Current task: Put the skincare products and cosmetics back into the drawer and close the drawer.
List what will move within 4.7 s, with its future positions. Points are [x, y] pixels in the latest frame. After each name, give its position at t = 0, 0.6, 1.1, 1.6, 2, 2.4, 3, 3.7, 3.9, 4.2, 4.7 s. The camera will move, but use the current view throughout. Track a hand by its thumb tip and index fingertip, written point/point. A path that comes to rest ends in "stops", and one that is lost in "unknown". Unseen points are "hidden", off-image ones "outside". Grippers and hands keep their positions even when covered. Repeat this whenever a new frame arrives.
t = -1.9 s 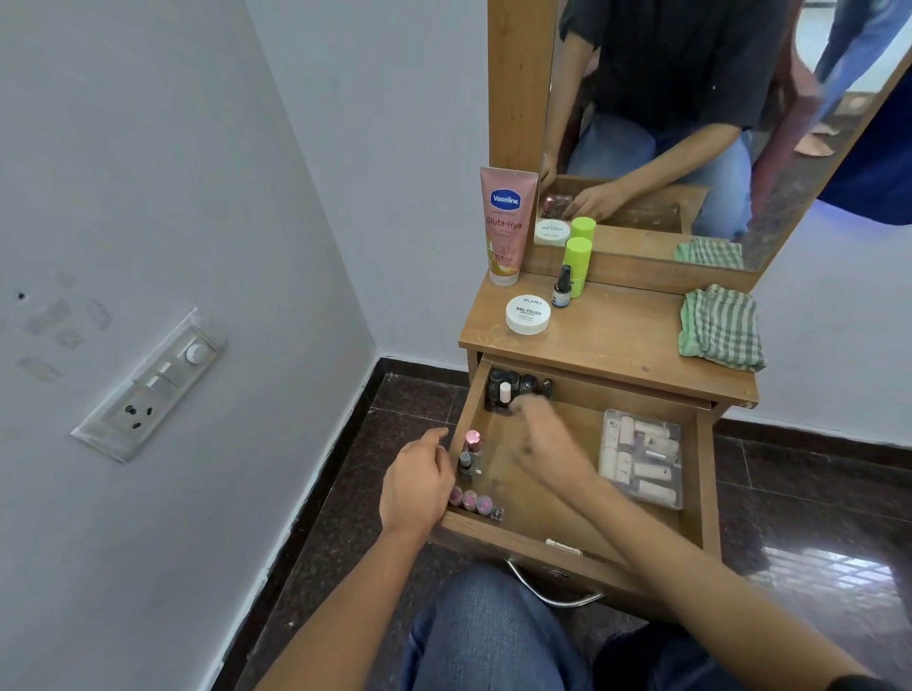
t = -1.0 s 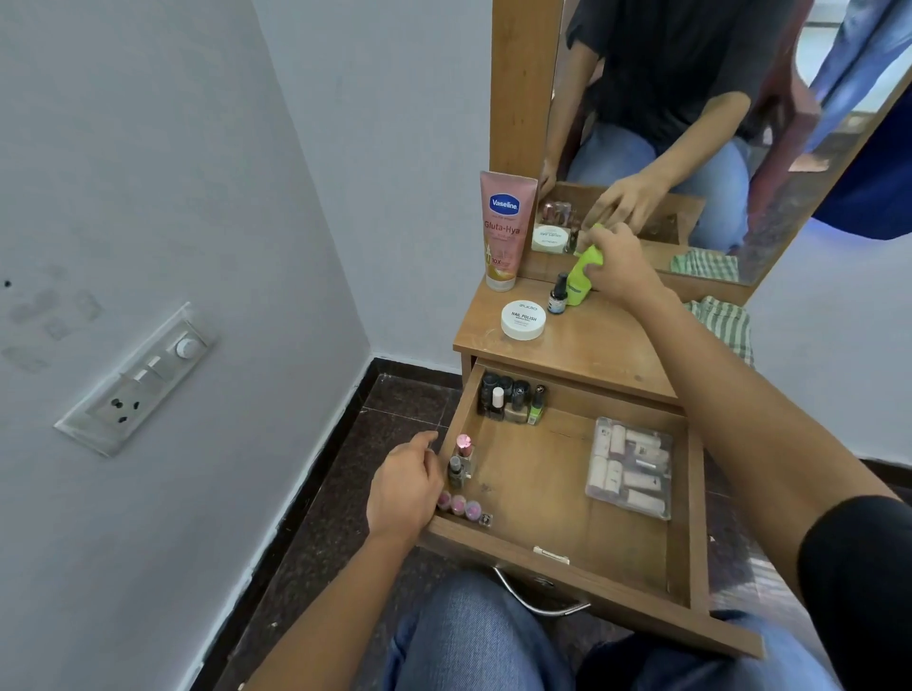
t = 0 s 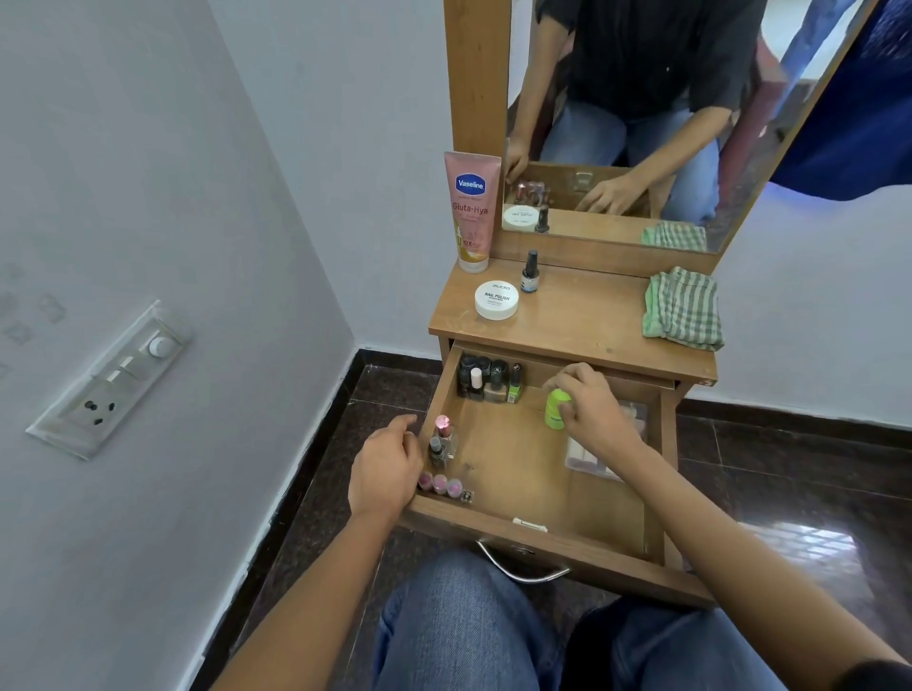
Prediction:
lime green bottle: [556, 409] [562, 401] [566, 385] [555, 383] stops
small dark dropper bottle: [530, 272] [530, 272] [530, 272] [530, 272] [530, 272] [530, 273] [526, 389] [534, 414] [534, 405] [532, 396] [535, 387]
right hand: [569, 411]/[546, 391] [549, 424]/[572, 400] [555, 411]/[575, 398] [534, 407]/[548, 383] [534, 298]/[545, 273] [520, 290]/[530, 273] [509, 395]/[527, 384] [520, 427]/[537, 417] [523, 417]/[537, 412] [529, 410]/[532, 410] [534, 403]/[536, 402]

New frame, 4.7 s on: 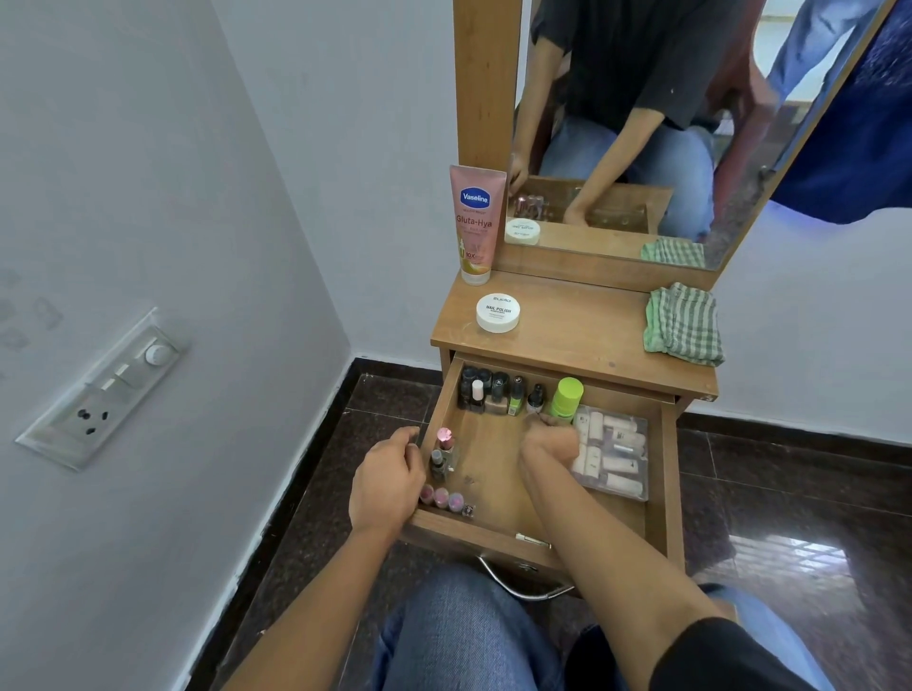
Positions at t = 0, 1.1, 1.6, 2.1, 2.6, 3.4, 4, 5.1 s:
round white jar: [497, 312] [497, 312] [497, 312] [508, 329] [495, 438] [470, 432] stops
right hand: [535, 416]/[536, 415] [518, 410]/[517, 407] [482, 329]/[520, 291] [488, 349]/[523, 316] [487, 465]/[501, 422] [491, 446]/[482, 426] [487, 400]/[483, 382] [486, 215]/[493, 209]

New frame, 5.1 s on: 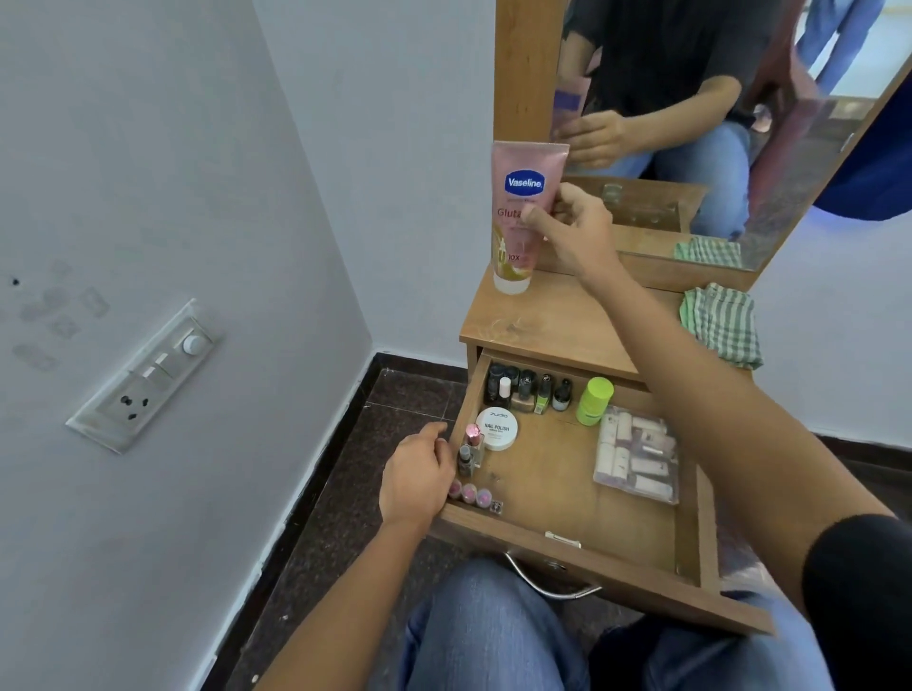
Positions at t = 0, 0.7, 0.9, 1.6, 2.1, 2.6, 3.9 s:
pink Vaseline tube: [522, 217] [584, 500] [595, 518] [596, 517] [596, 519] [596, 521] [618, 444]
wooden drawer with metal handle: [574, 482] [574, 482] [574, 482] [574, 482] [574, 482] [574, 482] [588, 433]
left hand: [438, 434]/[441, 416] [442, 436]/[446, 422] [440, 437]/[445, 421] [441, 436]/[446, 420] [440, 436]/[443, 420] [440, 436]/[443, 421] [531, 389]/[494, 350]
right hand: [524, 212]/[531, 205] [577, 489]/[571, 484] [592, 501]/[576, 489] [619, 532]/[587, 483] [617, 533]/[583, 484] [617, 535]/[591, 484] [656, 491]/[710, 417]

